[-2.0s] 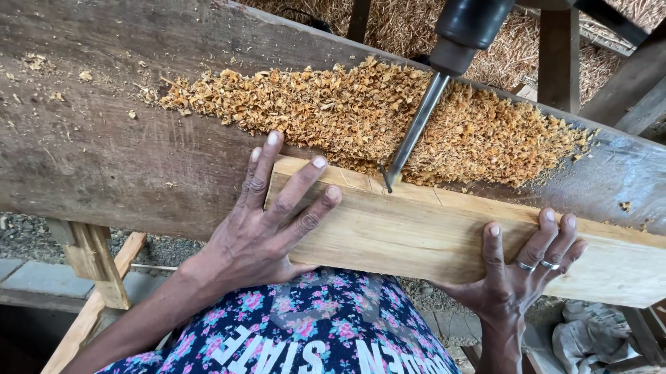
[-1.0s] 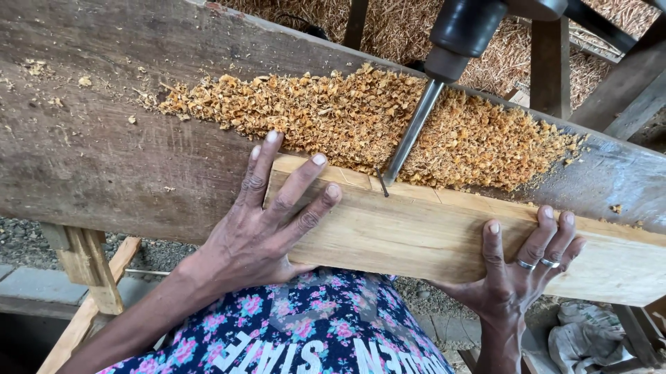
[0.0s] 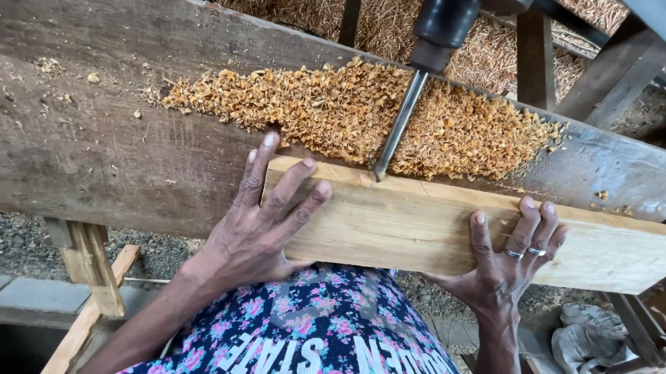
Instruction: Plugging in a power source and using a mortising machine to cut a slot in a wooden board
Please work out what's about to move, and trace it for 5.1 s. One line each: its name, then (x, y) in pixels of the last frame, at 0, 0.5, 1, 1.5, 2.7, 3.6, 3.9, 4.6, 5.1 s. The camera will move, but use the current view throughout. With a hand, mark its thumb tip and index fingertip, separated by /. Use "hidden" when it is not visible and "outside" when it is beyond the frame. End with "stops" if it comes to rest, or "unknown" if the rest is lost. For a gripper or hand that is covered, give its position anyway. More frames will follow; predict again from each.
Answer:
left hand: (331, 271)/(330, 190) (329, 273)/(327, 198) (329, 261)/(329, 184) (330, 259)/(329, 180) (331, 262)/(329, 179) (315, 266)/(314, 195) (315, 263)/(316, 194) (316, 262)/(317, 187) (317, 256)/(320, 183)
right hand: (413, 268)/(478, 214) (411, 275)/(472, 222) (416, 267)/(477, 212) (417, 257)/(481, 208) (416, 266)/(478, 207) (408, 276)/(462, 222) (405, 273)/(463, 220) (406, 264)/(466, 215) (407, 260)/(469, 210)

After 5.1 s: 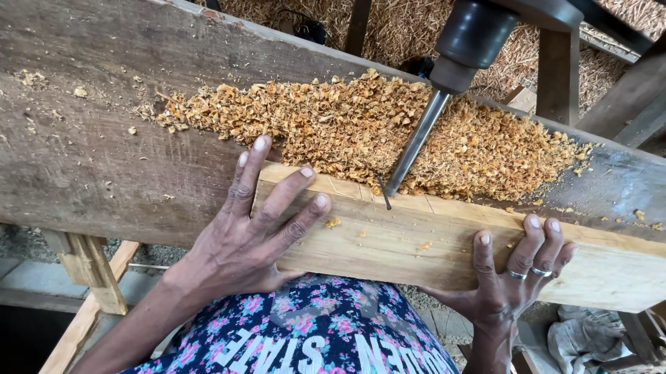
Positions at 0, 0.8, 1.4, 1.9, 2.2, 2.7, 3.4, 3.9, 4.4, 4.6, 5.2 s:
light wooden board: (454, 250) (457, 247) (460, 247) (447, 262) (452, 254) (459, 247) (462, 245) (448, 262) (455, 252) (458, 249) (450, 260)
left hand: (322, 276)/(327, 204) (322, 274)/(328, 200) (328, 277)/(329, 198) (320, 290)/(322, 218) (323, 280)/(326, 207) (326, 276)/(329, 194) (330, 278)/(329, 195) (319, 285)/(324, 216) (325, 275)/(328, 203) (323, 271)/(330, 198) (323, 294)/(323, 213)
right hand: (414, 279)/(483, 234) (417, 276)/(487, 230) (420, 281)/(488, 228) (408, 295)/(473, 245) (412, 289)/(478, 238) (420, 281)/(487, 231) (416, 284)/(485, 228) (408, 291)/(473, 247) (416, 289)/(481, 239) (416, 286)/(484, 235) (413, 291)/(473, 241)

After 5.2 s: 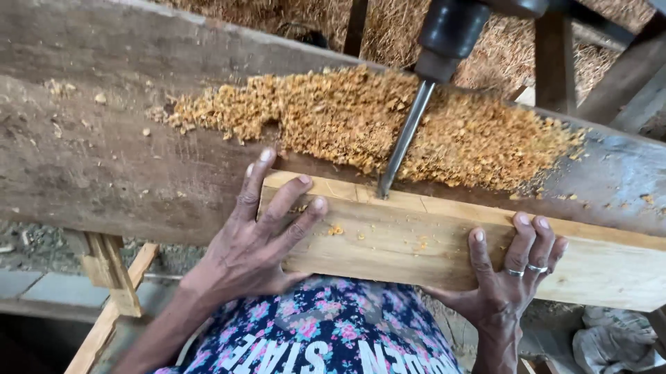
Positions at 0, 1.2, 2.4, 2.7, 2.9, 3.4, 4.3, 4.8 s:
light wooden board: (451, 247) (457, 238) (443, 254) (441, 282) (438, 286) (431, 254) (439, 243) (440, 242)
left hand: (326, 282)/(323, 202) (334, 272)/(327, 190) (321, 284)/(318, 209) (315, 283)/(313, 285) (317, 285)/(313, 296) (317, 289)/(309, 230) (322, 276)/(320, 213) (322, 271)/(324, 214)
right hand: (417, 282)/(475, 229) (421, 274)/(484, 221) (412, 289)/(461, 234) (424, 295)/(469, 285) (448, 284)/(481, 289) (420, 276)/(482, 239) (424, 280)/(486, 233) (419, 277)/(488, 230)

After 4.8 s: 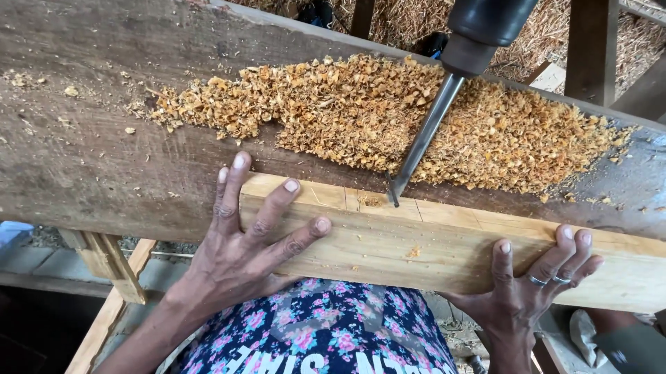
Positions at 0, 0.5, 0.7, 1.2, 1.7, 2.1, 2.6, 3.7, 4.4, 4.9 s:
light wooden board: (452, 253) (453, 252) (453, 251) (457, 251) (462, 247) (465, 245) (467, 244) (468, 244) stops
left hand: (324, 281)/(326, 223) (325, 284)/(328, 220) (325, 279)/(329, 219) (326, 291)/(332, 216) (328, 285)/(334, 210) (329, 282)/(335, 205) (331, 282)/(337, 204) (330, 275)/(335, 205) (329, 264)/(333, 203) (333, 267)/(336, 204)
right hand: (426, 283)/(504, 242) (425, 281)/(506, 239) (431, 289)/(506, 238) (429, 279)/(508, 238) (437, 279)/(515, 231) (438, 274)/(519, 228) (443, 272)/(520, 228) (440, 274)/(520, 229) (446, 279)/(523, 226) (449, 276)/(523, 226)

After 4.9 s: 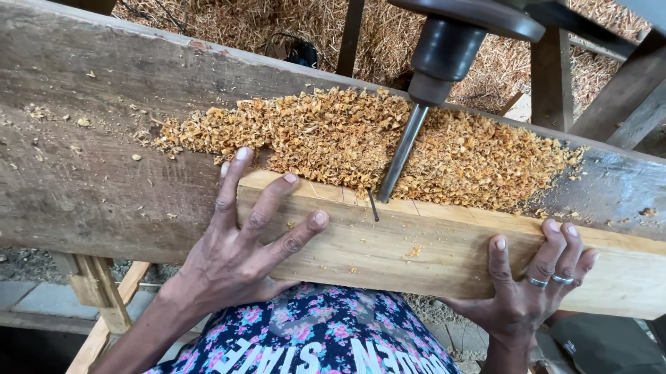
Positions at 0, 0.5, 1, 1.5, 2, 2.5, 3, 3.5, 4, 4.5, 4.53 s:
light wooden board: (451, 255) (451, 263) (437, 278) (438, 272) (444, 263) (453, 259) (441, 265) (445, 258) (454, 257) stops
left hand: (322, 282)/(323, 220) (327, 287)/(323, 222) (317, 312)/(319, 247) (315, 298)/(318, 240) (321, 292)/(325, 229) (327, 299)/(329, 221) (318, 292)/(318, 231) (328, 296)/(317, 225) (327, 308)/(326, 224) (328, 303)/(337, 222) (326, 306)/(337, 221)
right hand: (434, 290)/(496, 238) (429, 289)/(502, 236) (418, 317)/(479, 264) (425, 312)/(481, 257) (430, 304)/(490, 250) (430, 299)/(496, 243) (428, 307)/(484, 249) (428, 305)/(489, 245) (437, 307)/(496, 245) (443, 303)/(502, 244) (444, 304)/(503, 243)

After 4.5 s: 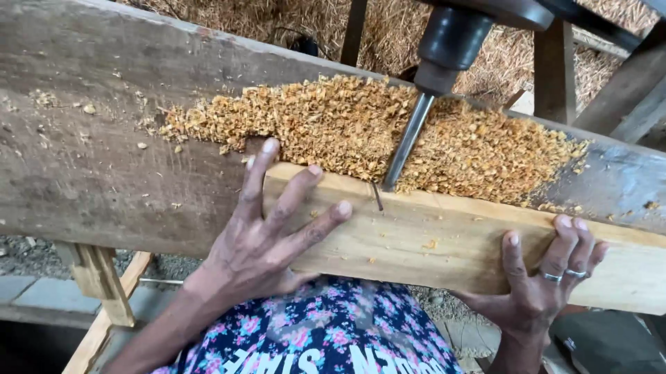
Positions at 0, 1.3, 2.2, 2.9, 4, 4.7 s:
light wooden board: (465, 247) (427, 261) (429, 253) (434, 248) (428, 260) (436, 245)
left hand: (333, 293)/(344, 209) (305, 290)/(307, 230) (308, 280)/(310, 220) (312, 269)/(312, 211) (305, 285)/(308, 225) (310, 266)/(310, 208)
right hand: (448, 294)/(508, 234) (418, 303)/(467, 250) (420, 298)/(470, 242) (419, 293)/(475, 237) (416, 297)/(467, 246) (424, 286)/(478, 235)

